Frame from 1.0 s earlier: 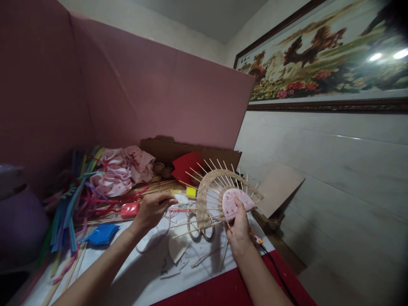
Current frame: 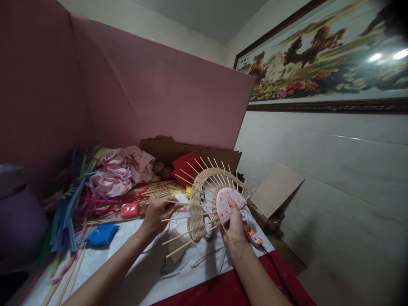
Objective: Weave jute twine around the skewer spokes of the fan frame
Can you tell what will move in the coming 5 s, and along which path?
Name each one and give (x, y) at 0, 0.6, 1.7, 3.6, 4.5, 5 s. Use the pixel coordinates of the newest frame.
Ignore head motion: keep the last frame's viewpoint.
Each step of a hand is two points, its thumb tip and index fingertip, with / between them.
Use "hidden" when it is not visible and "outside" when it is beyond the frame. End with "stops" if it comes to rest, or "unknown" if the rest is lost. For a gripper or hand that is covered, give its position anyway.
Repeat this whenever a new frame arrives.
fan frame with skewer spokes and pink center: (215, 199) (215, 200) (212, 201) (210, 197) (227, 193) (225, 192)
jute twine: (175, 207) (169, 215) (168, 218) (142, 232) stops
left hand: (181, 205)/(180, 208) (170, 197)/(167, 198) (173, 198)/(171, 200) (187, 214)/(189, 209) (186, 221)/(183, 222) (188, 227)/(184, 221)
right hand: (228, 199)/(224, 196) (227, 199)/(224, 196) (223, 199)/(219, 196) (223, 200)/(214, 195) (235, 201)/(229, 194) (233, 201)/(227, 195)

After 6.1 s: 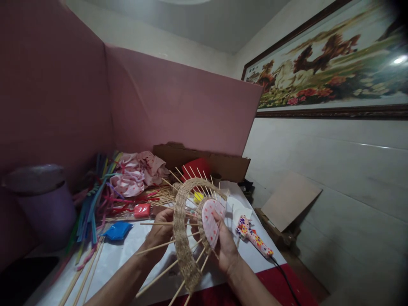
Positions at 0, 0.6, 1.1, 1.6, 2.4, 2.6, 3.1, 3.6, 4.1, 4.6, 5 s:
fan frame with skewer spokes and pink center: (200, 216) (203, 217) (206, 217) (211, 216) (205, 220) (205, 221) (203, 223) (202, 224) (202, 228) (199, 231) (198, 230)
jute twine: hidden hidden (170, 218) (172, 238) (157, 232) (155, 234) (156, 232) (155, 234) (153, 234) stops
left hand: (187, 224)/(191, 215) (188, 231)/(192, 217) (191, 227)/(190, 223) (180, 213)/(181, 212) (161, 201)/(161, 203) (165, 203)/(164, 205) (165, 204)/(165, 206) (157, 201)/(157, 203) (157, 198)/(157, 200) (157, 200)/(157, 202) (153, 197)/(150, 200)
right hand: (212, 213)/(199, 213) (212, 212)/(198, 216) (216, 211)/(202, 214) (222, 207)/(210, 210) (216, 211)/(207, 211) (216, 212)/(208, 213) (213, 215)/(204, 216) (212, 215)/(203, 216) (212, 217)/(201, 219) (209, 220)/(198, 221) (209, 221)/(200, 223)

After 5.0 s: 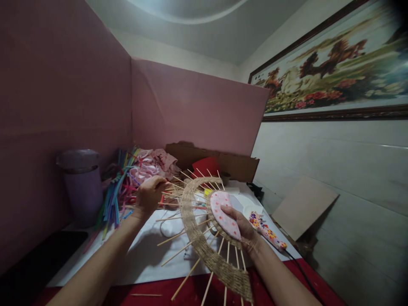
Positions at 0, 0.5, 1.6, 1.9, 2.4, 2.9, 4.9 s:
fan frame with skewer spokes and pink center: (210, 218) (211, 221) (209, 224) (208, 226) (208, 231) (210, 231) (203, 241)
jute twine: (168, 218) (168, 219) (171, 192) (171, 189) (171, 187) (176, 192) (169, 190)
left hand: (169, 184)/(167, 186) (169, 185)/(166, 188) (175, 190)/(173, 193) (171, 186)/(167, 188) (167, 184)/(161, 187) (175, 189)/(173, 193) (169, 187)/(165, 191)
right hand: (221, 209)/(212, 211) (222, 211)/(212, 213) (222, 214)/(211, 218) (222, 215)/(209, 219) (221, 221)/(209, 225) (224, 220)/(212, 226) (221, 233)/(206, 235)

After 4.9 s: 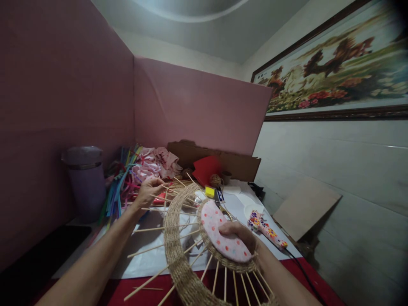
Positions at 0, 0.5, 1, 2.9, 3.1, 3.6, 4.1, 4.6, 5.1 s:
fan frame with skewer spokes and pink center: (204, 238) (211, 225) (218, 201) (188, 190) (184, 183) (180, 164) (177, 153) (188, 157) (186, 158)
jute twine: (171, 187) (167, 202) (163, 220) (168, 238) (169, 239) (179, 232) (183, 228) (188, 220) (189, 220)
left hand: (171, 184)/(166, 188) (196, 209)/(196, 205) (207, 221)/(207, 218) (174, 181)/(180, 178) (169, 175)/(173, 172) (163, 158)/(168, 157) (164, 145)/(165, 145) (177, 153)/(177, 155) (171, 154)/(171, 153)
right hand: (221, 231)/(207, 232) (223, 212)/(211, 216) (233, 197)/(228, 194) (214, 211)/(211, 214) (222, 203)/(219, 206) (216, 203)/(215, 210) (216, 210)/(212, 210) (212, 216)/(207, 205) (212, 216)/(207, 203)

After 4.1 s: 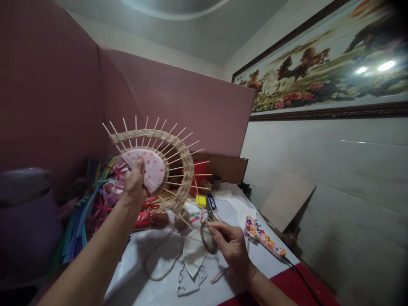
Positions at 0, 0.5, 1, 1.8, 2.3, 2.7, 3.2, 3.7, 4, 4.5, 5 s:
fan frame with skewer spokes and pink center: (161, 165) (175, 168) (172, 169) (171, 169) (179, 171) (177, 171) (172, 170) (187, 181) (189, 183) (187, 182) (182, 182)
jute twine: (173, 262) (179, 251) (180, 251) (180, 251) (180, 252) (181, 252) (180, 252) (180, 253) (179, 253) (179, 252) (178, 255)
left hand: (143, 157)/(145, 156) (161, 164)/(161, 167) (154, 166)/(154, 165) (152, 166)/(152, 163) (158, 163)/(161, 163) (158, 161)/(158, 161) (157, 160)/(156, 161) (171, 170)/(173, 172) (172, 173)/(176, 174) (171, 169)/(173, 169) (169, 168)/(170, 167)
right hand: (211, 231)/(207, 229) (208, 239)/(201, 226) (208, 239)/(201, 224) (207, 240)/(202, 221) (214, 222)/(209, 223) (224, 219)/(223, 223) (225, 220)/(225, 224) (221, 220)/(218, 223) (220, 218)/(218, 223) (225, 216)/(221, 217) (224, 216)/(224, 219)

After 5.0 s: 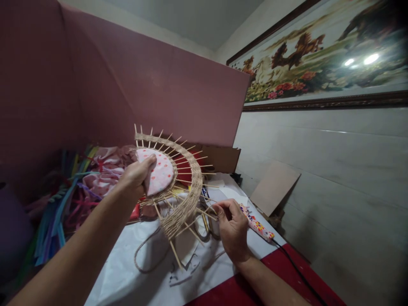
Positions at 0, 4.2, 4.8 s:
fan frame with skewer spokes and pink center: (172, 173) (171, 209) (172, 200)
jute twine: (168, 248) (202, 225) (197, 227)
left hand: (157, 158)/(158, 157) (165, 186)/(159, 195) (173, 219)/(177, 216)
right hand: (216, 206)/(216, 208) (199, 222)/(201, 231) (201, 224)/(202, 232)

